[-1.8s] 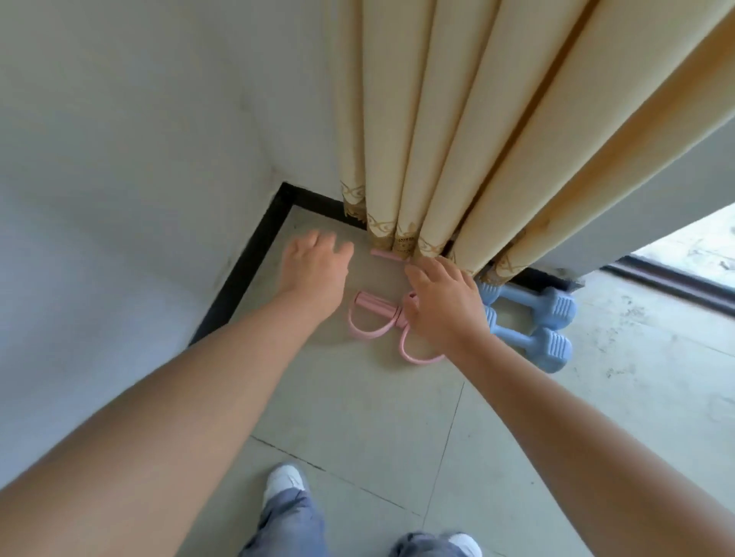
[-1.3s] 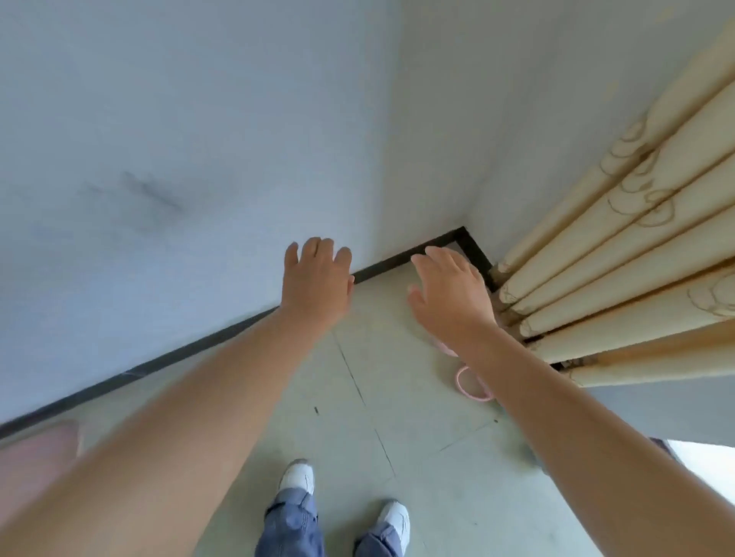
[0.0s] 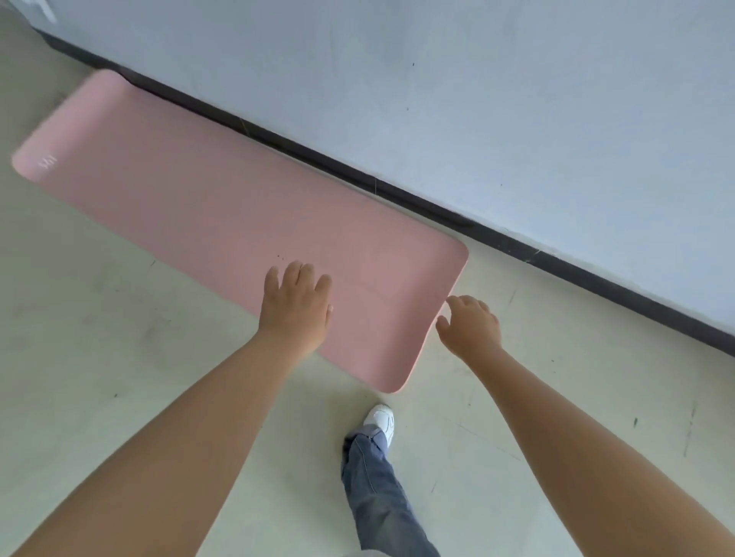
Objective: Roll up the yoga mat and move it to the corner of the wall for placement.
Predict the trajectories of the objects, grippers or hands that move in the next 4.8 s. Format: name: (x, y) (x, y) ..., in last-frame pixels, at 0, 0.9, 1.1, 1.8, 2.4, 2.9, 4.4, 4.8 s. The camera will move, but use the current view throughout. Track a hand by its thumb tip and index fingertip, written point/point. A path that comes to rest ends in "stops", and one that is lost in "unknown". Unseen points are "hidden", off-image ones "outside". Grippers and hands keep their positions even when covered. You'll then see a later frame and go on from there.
pink yoga mat: (241, 218) (241, 218) (241, 218) (331, 276) (319, 266) (313, 265) (274, 257) (257, 253)
left hand: (328, 295)/(321, 271) (316, 298)/(318, 289) (328, 314)/(331, 306) (353, 300)/(354, 297) (342, 283)/(341, 287) (352, 298)/(353, 285) (282, 295)/(287, 292) (289, 322)/(282, 310)
right hand: (444, 317)/(449, 304) (372, 350)/(384, 351) (381, 357)/(391, 356) (384, 345)/(388, 341) (362, 336)/(387, 336) (342, 335)/(364, 333) (311, 312)/(299, 299) (303, 299)/(311, 294)

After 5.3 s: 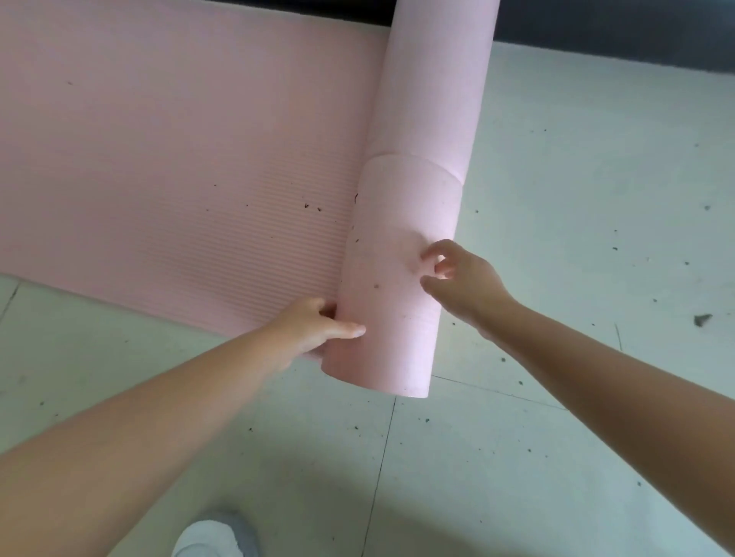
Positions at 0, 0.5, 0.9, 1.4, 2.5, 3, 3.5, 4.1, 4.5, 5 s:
pink yoga mat: (264, 172) (161, 151) (126, 146) (64, 158) outside outside outside outside outside outside
left hand: (361, 330)/(363, 320) (312, 325)/(261, 292) (236, 320)/(200, 277) (140, 307)/(153, 326) outside outside outside outside outside outside
right hand: (424, 275)/(414, 255) (327, 252)/(285, 222) (339, 306)/(307, 285) (199, 297)/(161, 263) outside outside outside outside outside outside

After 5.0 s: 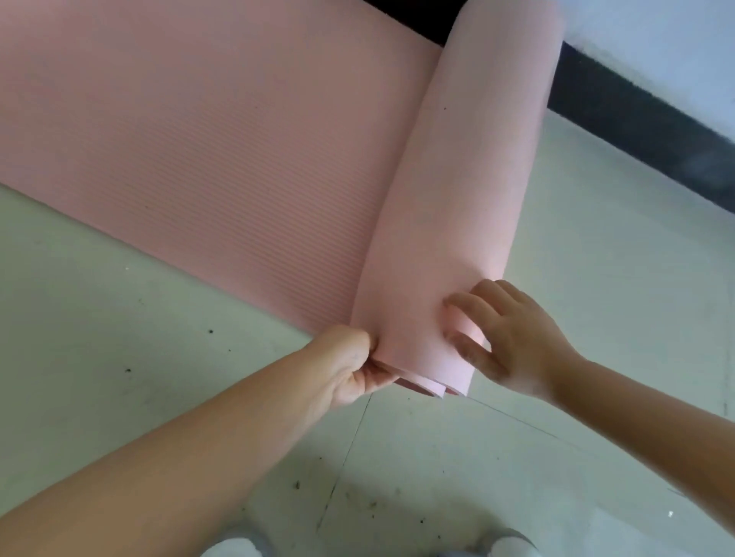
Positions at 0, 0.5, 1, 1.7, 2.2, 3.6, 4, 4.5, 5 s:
pink yoga mat: (367, 184) (460, 221) (327, 162) (261, 124) (237, 92) (81, 24) outside outside outside
left hand: (383, 349)/(395, 342) (410, 367)/(441, 362) (251, 310)/(245, 307) (245, 305)/(213, 313) (132, 283)/(80, 251) outside outside outside outside
right hand: (449, 319)/(446, 296) (498, 377)/(482, 323) (322, 300)/(317, 261) (274, 297)/(292, 273) (291, 343)/(237, 291) (48, 220)/outside outside outside outside

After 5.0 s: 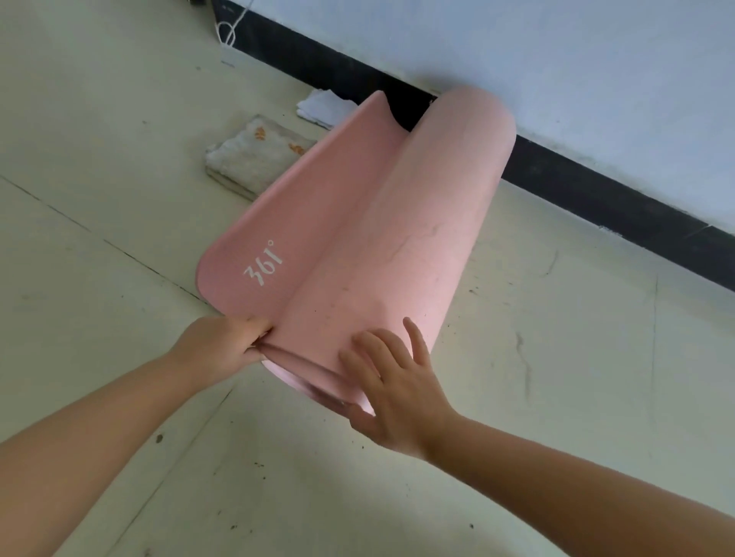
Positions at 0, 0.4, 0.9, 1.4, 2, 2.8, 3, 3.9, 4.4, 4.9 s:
pink yoga mat: (385, 241) (372, 224) (354, 228) (363, 220) (408, 243) (455, 214) (448, 205) (454, 190) (492, 116) hidden
left hand: (272, 338)/(262, 323) (219, 339)/(229, 321) (222, 242)/(204, 234) (251, 223)/(257, 223) (371, 203)/(358, 208) (444, 174)/(429, 161) (439, 188)/(446, 140) (452, 166)/(434, 141) (436, 99)/(445, 82) unknown
right hand: (348, 404)/(348, 352) (289, 391)/(291, 335) (347, 350)/(352, 329) (354, 343)/(342, 311) (487, 220)/(470, 225) (530, 135)/(522, 153) (505, 106)/(514, 110) (501, 101)/(510, 102) outside unknown

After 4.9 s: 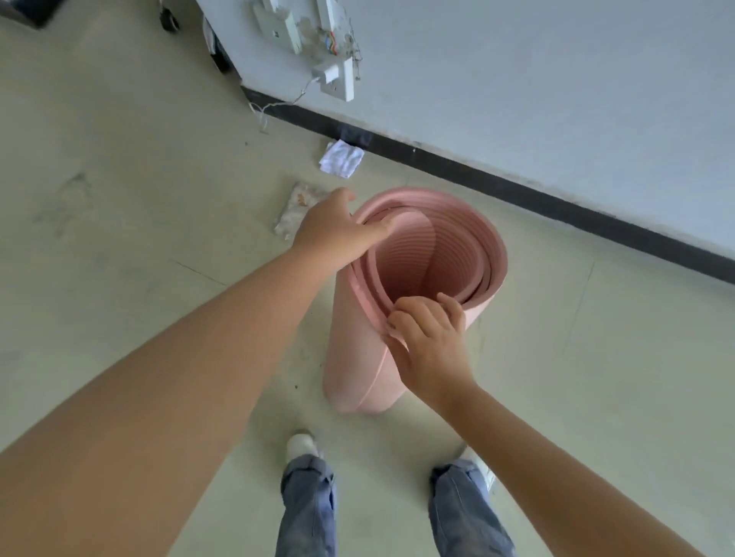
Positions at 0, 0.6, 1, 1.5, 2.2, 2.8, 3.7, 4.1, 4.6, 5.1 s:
pink yoga mat: (396, 293) (297, 507) outside outside hidden hidden hidden hidden hidden hidden
left hand: (390, 220)/(353, 193) (255, 467)/(237, 423) (255, 519)/(224, 477) outside unknown
right hand: (389, 330)/(390, 320) (369, 509)/(428, 497) (377, 556)/outside outside unknown

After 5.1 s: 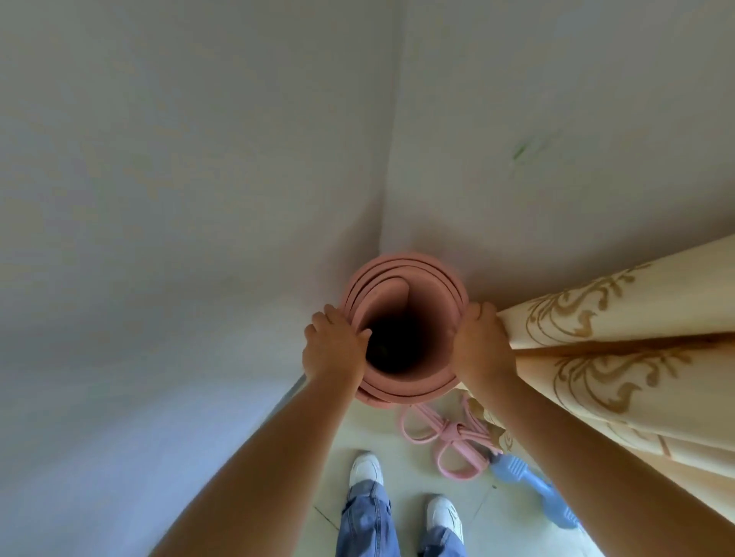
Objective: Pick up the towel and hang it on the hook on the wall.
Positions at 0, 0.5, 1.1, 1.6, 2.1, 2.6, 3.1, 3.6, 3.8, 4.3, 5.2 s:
pink yoga mat: (402, 333) (401, 488) hidden hidden hidden hidden hidden hidden hidden hidden hidden
left hand: (368, 323)/(332, 308) outside unknown
right hand: (451, 325)/(464, 308) outside/(220, 488) unknown

